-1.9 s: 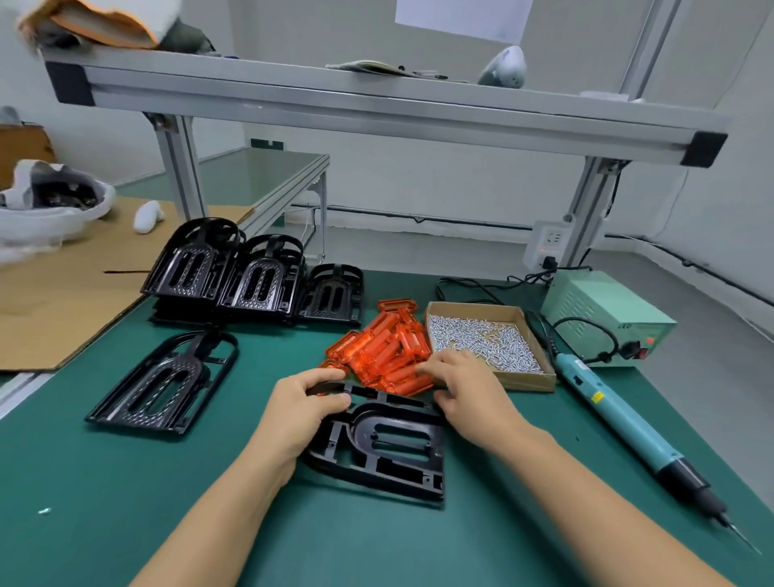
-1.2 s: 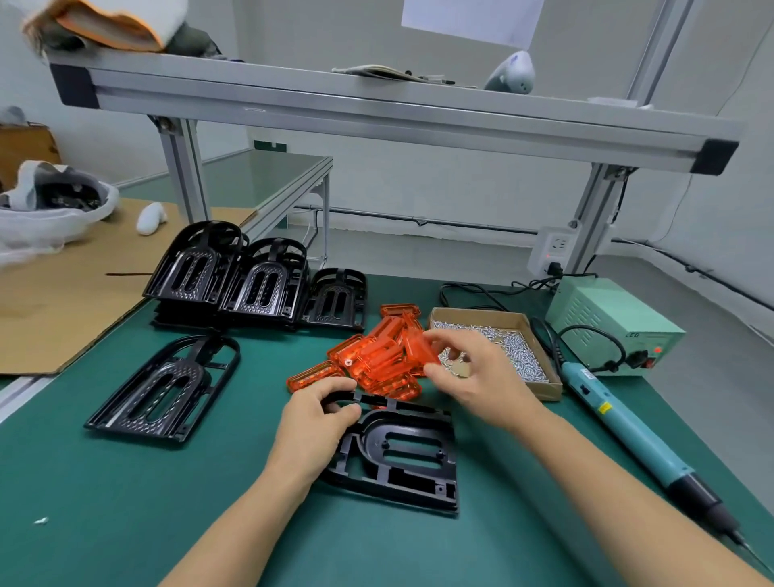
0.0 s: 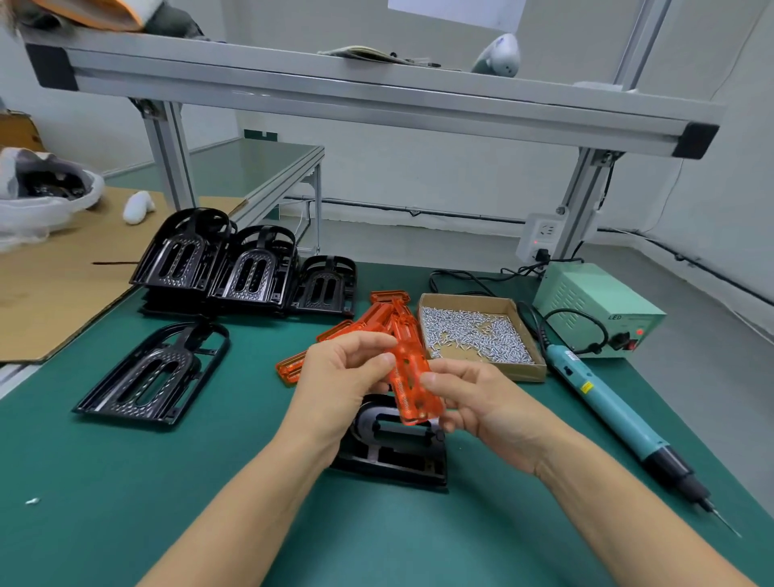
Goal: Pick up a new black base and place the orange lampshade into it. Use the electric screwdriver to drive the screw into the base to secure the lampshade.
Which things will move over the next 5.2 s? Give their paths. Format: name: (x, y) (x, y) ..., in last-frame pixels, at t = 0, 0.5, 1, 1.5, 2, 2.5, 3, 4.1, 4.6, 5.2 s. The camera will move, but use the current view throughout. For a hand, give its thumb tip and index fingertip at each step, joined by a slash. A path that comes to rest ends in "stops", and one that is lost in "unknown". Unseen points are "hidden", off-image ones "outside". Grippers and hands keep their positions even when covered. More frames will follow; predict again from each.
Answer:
orange lampshade: (412, 381) (412, 383) (407, 425) (400, 431) (410, 430) stops
teal electric screwdriver: (618, 419) (618, 419) (618, 419) (618, 419) (604, 400) (629, 393) (657, 313) (647, 293) (653, 291) (629, 304)
small silver screw: hidden hidden hidden hidden hidden hidden hidden (450, 381) (452, 382) (450, 397)
left hand: (393, 358)/(401, 343) (394, 374)/(405, 353) (394, 418)/(400, 379) (393, 424)/(403, 390) (408, 385)/(416, 375) (445, 341)/(451, 343) (443, 340)/(445, 346) (456, 397)/(449, 378) (455, 398)/(450, 379) (445, 402)/(448, 392)
right hand: (413, 378)/(398, 381) (438, 375)/(434, 372) (428, 407)/(428, 414) (433, 414)/(435, 419) (584, 401)/(610, 364) (605, 405)/(610, 385) (590, 319)/(614, 306) (598, 260)/(621, 260) (598, 255)/(623, 256) (557, 285)/(580, 267)

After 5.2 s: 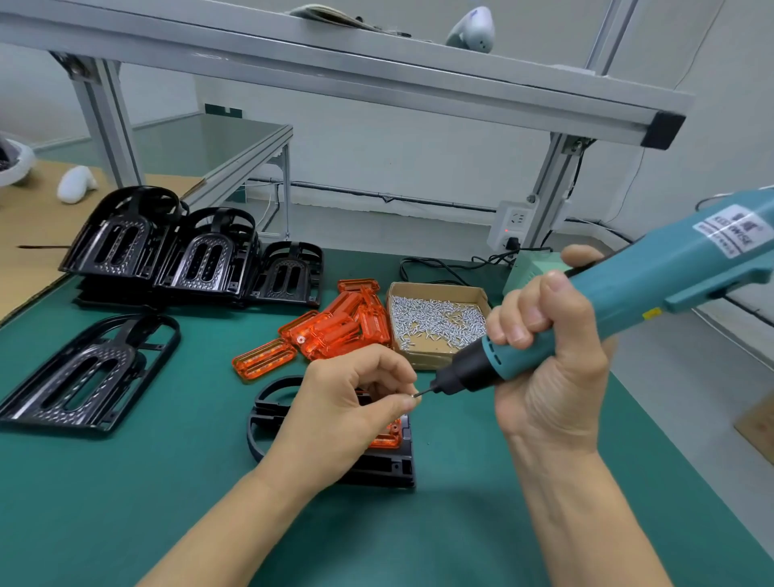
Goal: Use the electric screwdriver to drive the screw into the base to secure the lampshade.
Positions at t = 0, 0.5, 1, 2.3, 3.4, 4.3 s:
orange lampshade: (383, 434) (367, 428) stops
teal electric screwdriver: (611, 300) (551, 288) (476, 298) (432, 295) (616, 323) (617, 303)
small silver screw: (417, 395) (407, 406) (396, 418) (388, 423) hidden hidden
left hand: (412, 399)/(415, 390) (404, 454)/(399, 397) (400, 490)/(411, 431) (396, 485)/(408, 431) (417, 334)/(418, 332) (396, 394)/(396, 381)
right hand: (530, 277)/(554, 257) (488, 281)/(507, 267) (425, 303)/(440, 284) (386, 323)/(400, 295) (538, 309)/(566, 299) (553, 280)/(579, 272)

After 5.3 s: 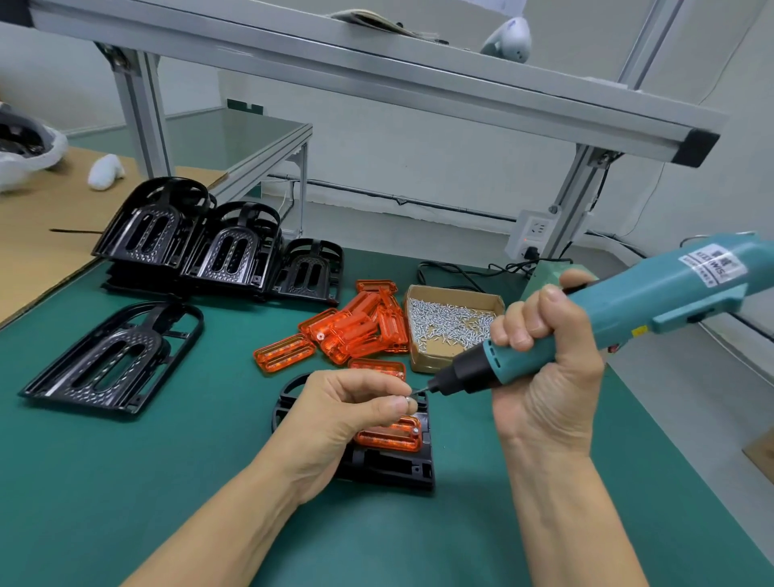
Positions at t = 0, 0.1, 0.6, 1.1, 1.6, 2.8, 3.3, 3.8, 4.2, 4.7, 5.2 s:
teal electric screwdriver: (605, 315) (607, 316) (602, 316) (593, 318) (565, 311) (381, 286) (395, 287) (405, 300) (541, 273) (682, 362) (622, 426)
small silver screw: (412, 395) (412, 392) (410, 392) (410, 395) (396, 392) (346, 419) (349, 421) (349, 426) hidden hidden hidden
left hand: (410, 411)/(413, 395) (409, 409)/(413, 395) (406, 407)/(409, 392) (408, 408)/(413, 392) (388, 393)/(391, 362) (360, 479)/(363, 374) (359, 479)/(363, 378) (360, 477)/(362, 383) (359, 478)/(364, 385) (357, 482)/(368, 391) (358, 483)/(369, 390)
right hand: (534, 293)/(560, 279) (536, 293)/(564, 280) (532, 294)/(559, 280) (520, 301)/(549, 285) (501, 293)/(524, 280) (343, 311)/(353, 286) (353, 311)/(370, 284) (352, 320)/(368, 298) (480, 264)/(504, 255) (649, 318)/(652, 340) (578, 410)/(617, 425)

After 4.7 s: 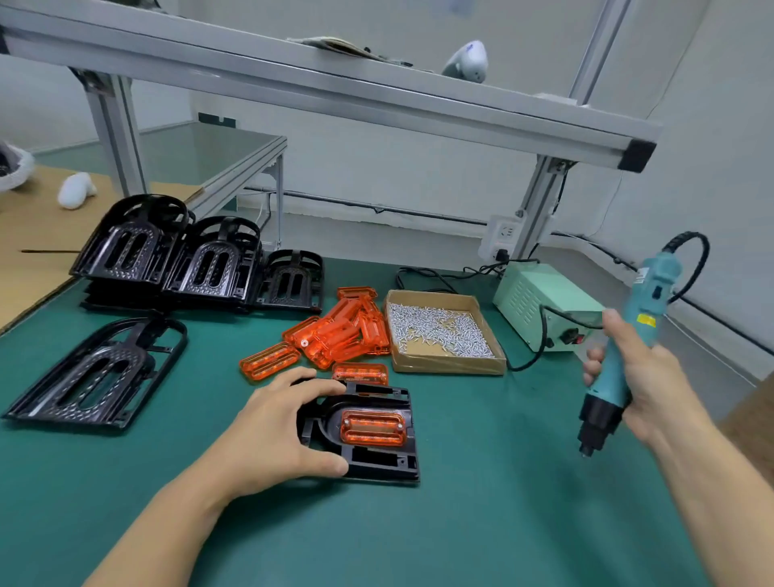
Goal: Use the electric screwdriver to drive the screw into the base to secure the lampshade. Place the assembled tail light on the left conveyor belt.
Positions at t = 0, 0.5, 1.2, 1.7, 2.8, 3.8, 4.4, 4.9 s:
black plastic base: (351, 432) (355, 432) (355, 429) (358, 429) (346, 431) (147, 359) outside outside
orange lampshade: (373, 428) (373, 428) (373, 428) (373, 428) (373, 428) (195, 361) outside outside
teal electric screwdriver: (629, 345) (587, 408) (561, 408) (565, 411) (564, 417) (564, 417) hidden hidden
left hand: (346, 476)/(352, 391) (347, 476)/(354, 390) (345, 478)/(351, 391) (349, 478)/(355, 383) (313, 475)/(273, 361) (134, 370)/(101, 333) outside outside
right hand: (602, 308)/(607, 328) (548, 398)/(584, 409) (526, 389)/(565, 395) (527, 392)/(564, 391) (388, 501)/(386, 358) (166, 435)/(228, 306) (2, 365)/outside outside

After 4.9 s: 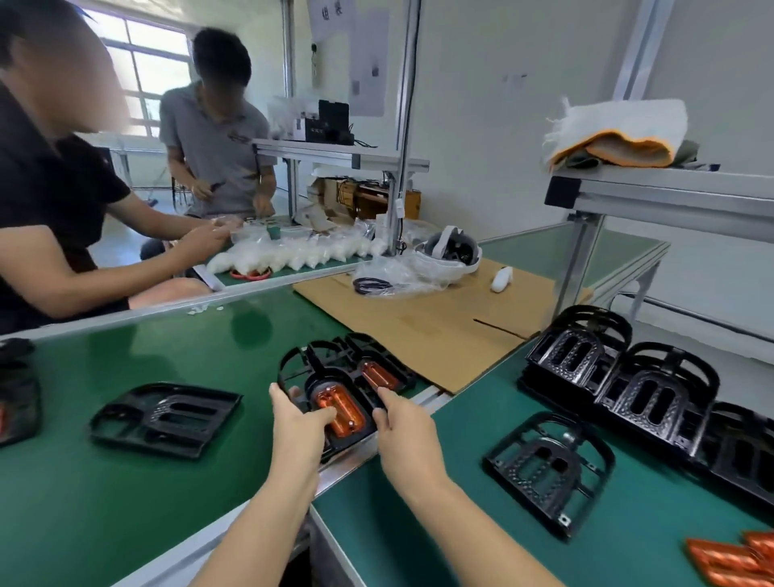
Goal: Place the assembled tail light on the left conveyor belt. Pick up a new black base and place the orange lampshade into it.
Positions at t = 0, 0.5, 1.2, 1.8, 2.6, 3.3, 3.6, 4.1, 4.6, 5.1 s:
black plastic base: (327, 399) (308, 387) (323, 388) stops
orange lampshade: (339, 409) (318, 401) (333, 401) (332, 398) (324, 398) stops
black plastic base: (550, 470) (550, 470) (550, 470) (550, 470) (550, 470) (550, 470) (550, 470) (558, 464) (593, 479) outside
black plastic base: (167, 419) (167, 419) (167, 419) (167, 419) (128, 417) (140, 419) (140, 419) hidden hidden hidden
left hand: (333, 407)/(287, 373) (305, 395)/(256, 365) (298, 395)/(271, 366) (294, 391)/(268, 362) (261, 378)/(224, 367) (385, 376)/(371, 349) (488, 413)/(484, 379) (549, 451)/(513, 405) (576, 464)/(536, 411) outside/(746, 528)
right hand: (385, 406)/(377, 399) (365, 412)/(350, 401) (380, 413)/(372, 384) (383, 410)/(365, 387) (385, 409)/(381, 382) (416, 429)/(415, 391) (493, 465)/(492, 416) (566, 498)/(596, 467) (611, 516)/(637, 470) outside

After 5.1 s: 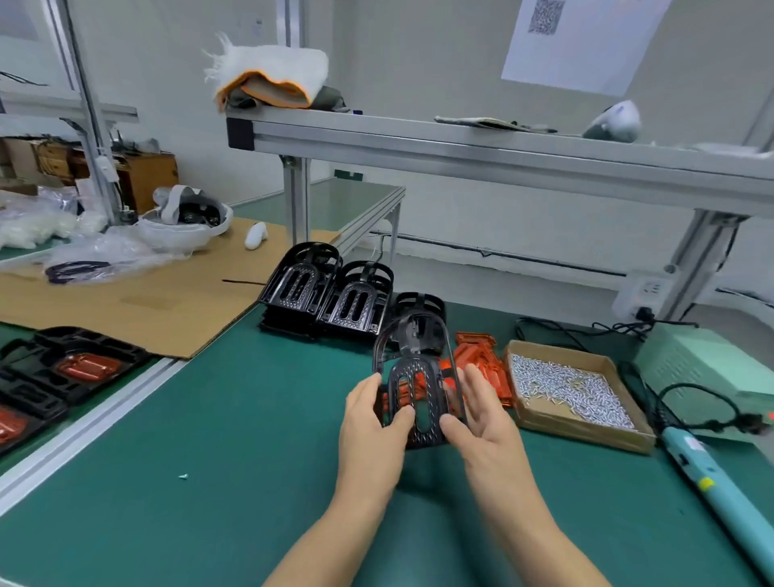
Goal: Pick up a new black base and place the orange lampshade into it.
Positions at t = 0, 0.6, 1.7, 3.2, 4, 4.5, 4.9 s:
black plastic base: (415, 378) (458, 466) (452, 483) (469, 492) (469, 492) (469, 492) (459, 490)
orange lampshade: (480, 427) (480, 427) (487, 428) (509, 430) (508, 433) (523, 434) (490, 479)
left hand: (409, 405)/(383, 366) (428, 404)/(438, 407) (411, 440)/(413, 403) (485, 406)/(495, 395) (500, 413)/(523, 411) (457, 394)/(481, 389) (410, 435)/(428, 417)
right hand: (442, 422)/(462, 357) (527, 550)/(459, 488) (495, 442)/(489, 409) (513, 446)/(503, 427) (520, 447)/(518, 409) (544, 466)/(535, 424) (503, 502)/(510, 477)

